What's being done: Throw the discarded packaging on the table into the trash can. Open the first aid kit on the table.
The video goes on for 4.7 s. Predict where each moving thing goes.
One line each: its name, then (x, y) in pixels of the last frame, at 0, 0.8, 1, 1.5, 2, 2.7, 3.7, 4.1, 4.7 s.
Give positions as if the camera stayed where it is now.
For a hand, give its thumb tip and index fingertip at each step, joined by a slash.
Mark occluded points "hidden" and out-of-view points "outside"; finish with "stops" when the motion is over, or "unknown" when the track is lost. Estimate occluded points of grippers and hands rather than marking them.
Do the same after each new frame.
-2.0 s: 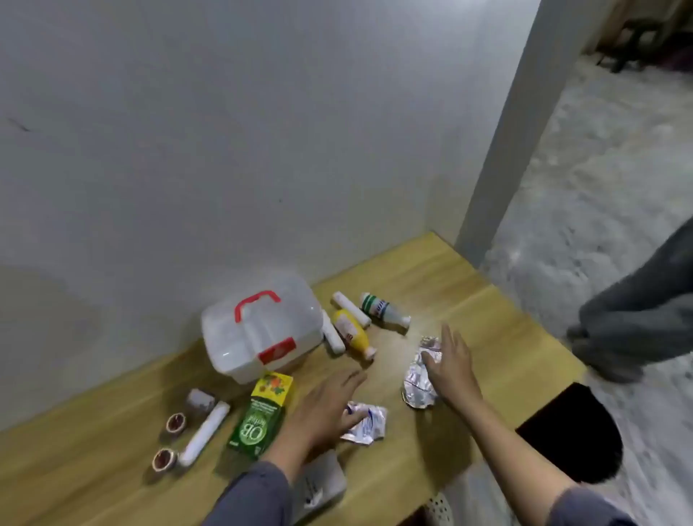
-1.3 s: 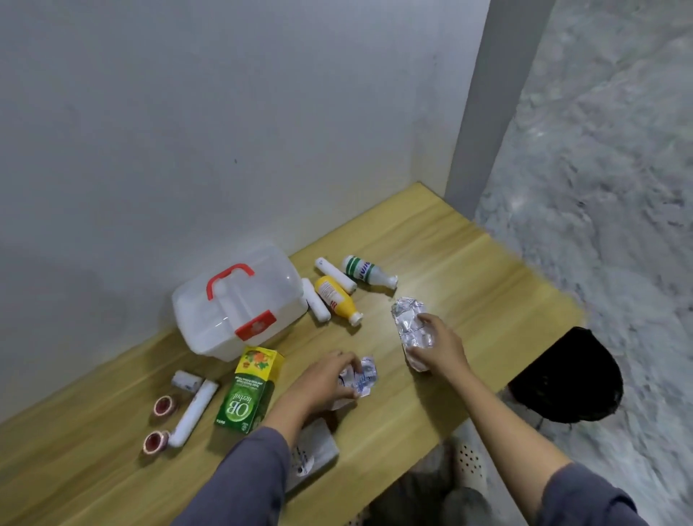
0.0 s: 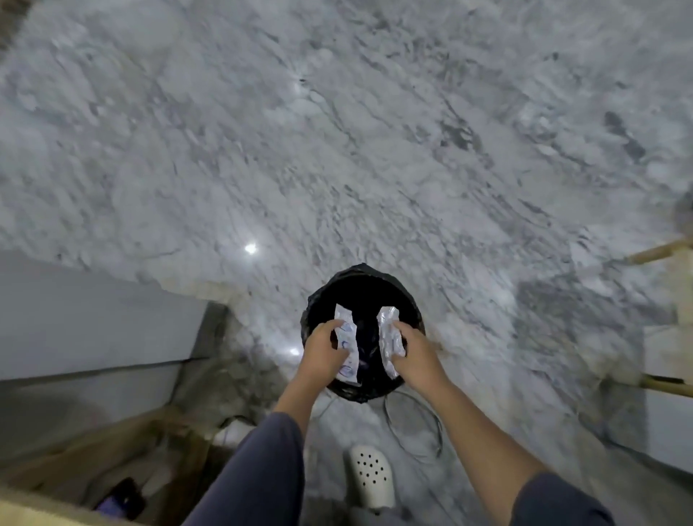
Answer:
left hand: (346, 347)/(343, 323) (255, 374)/(181, 281) outside unknown
right hand: (396, 358)/(393, 323) (344, 352)/(373, 262) (98, 438)/(130, 275) unknown

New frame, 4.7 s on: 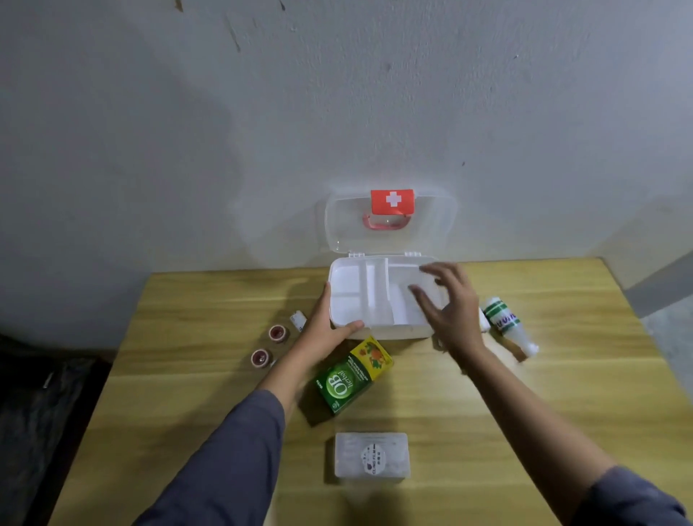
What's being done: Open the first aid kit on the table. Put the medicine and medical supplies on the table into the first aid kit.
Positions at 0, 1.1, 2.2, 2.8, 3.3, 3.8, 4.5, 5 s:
green and yellow medicine box: (354, 374) (441, 303) (403, 298) (395, 288) (399, 304) stops
small clear plastic case with round label: (371, 456) (371, 456) (371, 456) (371, 456) (371, 456) (369, 455) (428, 295) (399, 285)
right hand: (413, 285)/(419, 267) (438, 329)/(461, 288) (397, 312)/(409, 276) (397, 291)/(403, 273) (409, 307)/(420, 290) (366, 480)/(367, 423) (425, 312)/(441, 275) (391, 305)/(392, 268)

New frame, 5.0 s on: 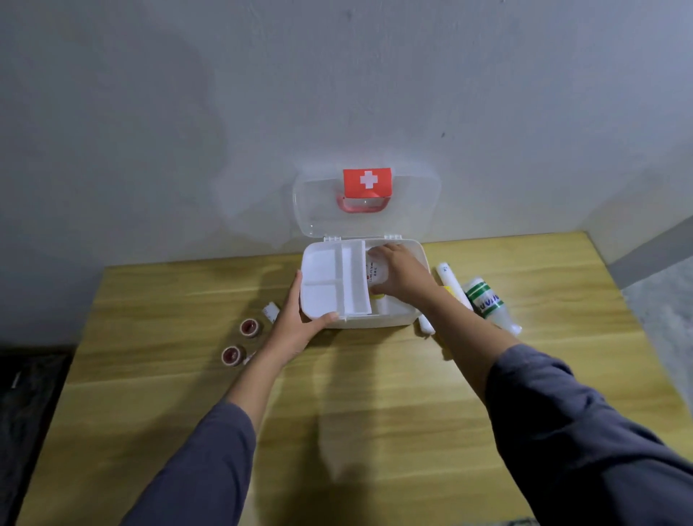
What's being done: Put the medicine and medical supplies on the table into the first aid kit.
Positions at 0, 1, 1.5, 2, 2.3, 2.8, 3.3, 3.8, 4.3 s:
yellow bottle with white cap: (446, 321) (446, 321) (450, 314) (453, 309) (445, 289) (383, 306) stops
white bottle with green label: (492, 306) (492, 306) (492, 306) (492, 306) (492, 306) (492, 306) (492, 306) (489, 297) (494, 286)
right hand: (369, 291)/(369, 252) (369, 267)/(370, 271) (443, 277)/(447, 265) (451, 316)/(460, 314) (448, 300)/(454, 284) (390, 310)/(402, 309) (370, 308)/(371, 277) (480, 309)/(499, 288) (486, 297)/(502, 277)

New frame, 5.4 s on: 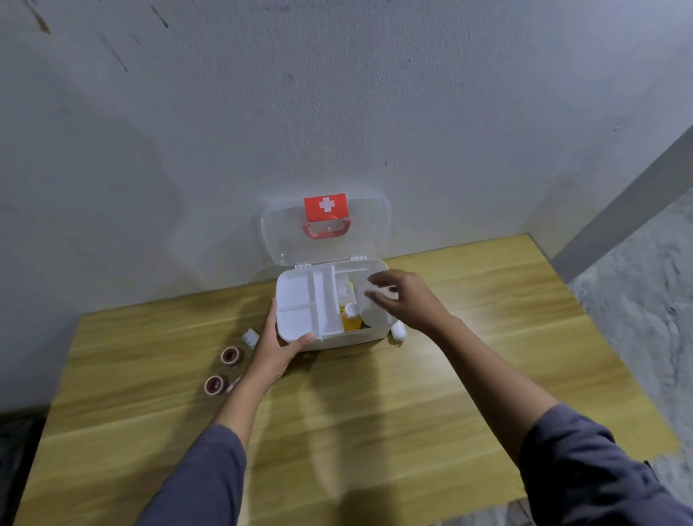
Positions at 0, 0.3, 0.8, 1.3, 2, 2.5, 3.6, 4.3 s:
long white gauze roll: (418, 292) (418, 292) (403, 302) (427, 284) (380, 282) (373, 290) stops
long white gauze roll: (397, 331) (397, 331) (407, 312) (418, 291) (378, 287) hidden hidden hidden
red and white tape roll: (231, 356) (231, 356) (231, 356) (231, 356) (231, 356) (231, 356) (226, 351) (306, 282)
left hand: (315, 334)/(275, 297) (314, 333)/(277, 297) (313, 335)/(276, 297) (314, 335)/(275, 298) (313, 335)/(274, 298) (314, 334)/(275, 299) (239, 354)/(232, 334) (313, 284)/(310, 267)
right hand: (369, 290)/(370, 277) (415, 282)/(424, 269) (398, 317)/(407, 305) (424, 304)/(430, 291) (380, 296)/(373, 273) (387, 280)/(387, 267) (393, 291)/(389, 273) (393, 291)/(387, 273)

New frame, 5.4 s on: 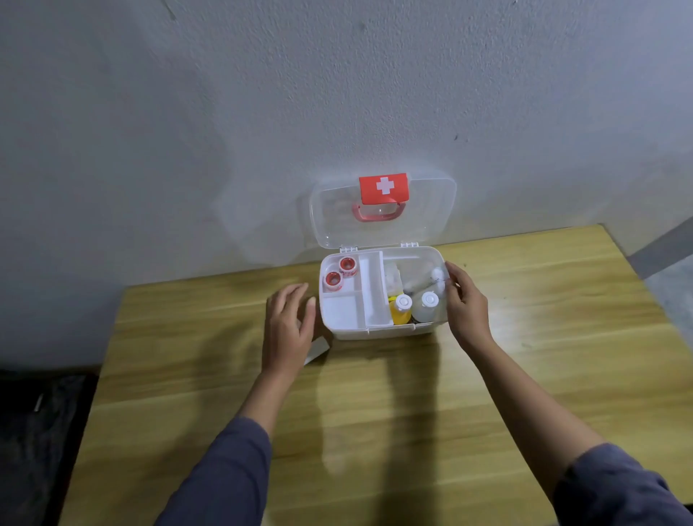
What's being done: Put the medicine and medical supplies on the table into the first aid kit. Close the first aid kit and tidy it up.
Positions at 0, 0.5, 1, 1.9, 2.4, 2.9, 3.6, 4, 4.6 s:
long white gauze roll: (316, 349) (316, 349) (294, 323) (368, 295) (376, 275) (376, 288) stops
left hand: (311, 300)/(306, 287) (310, 340)/(295, 303) (292, 349)/(282, 332) (364, 304)/(350, 280) (379, 280)/(366, 266) (366, 320)/(332, 281) (372, 324)/(329, 288) (363, 336)/(320, 292) (359, 330)/(321, 291)
right hand: (451, 284)/(442, 263) (449, 282)/(442, 264) (448, 281)/(442, 264) (448, 279)/(440, 263) (448, 280)/(440, 263) (413, 213)/(412, 183) (394, 290)/(392, 273) (398, 338)/(394, 323) (395, 330)/(404, 288)

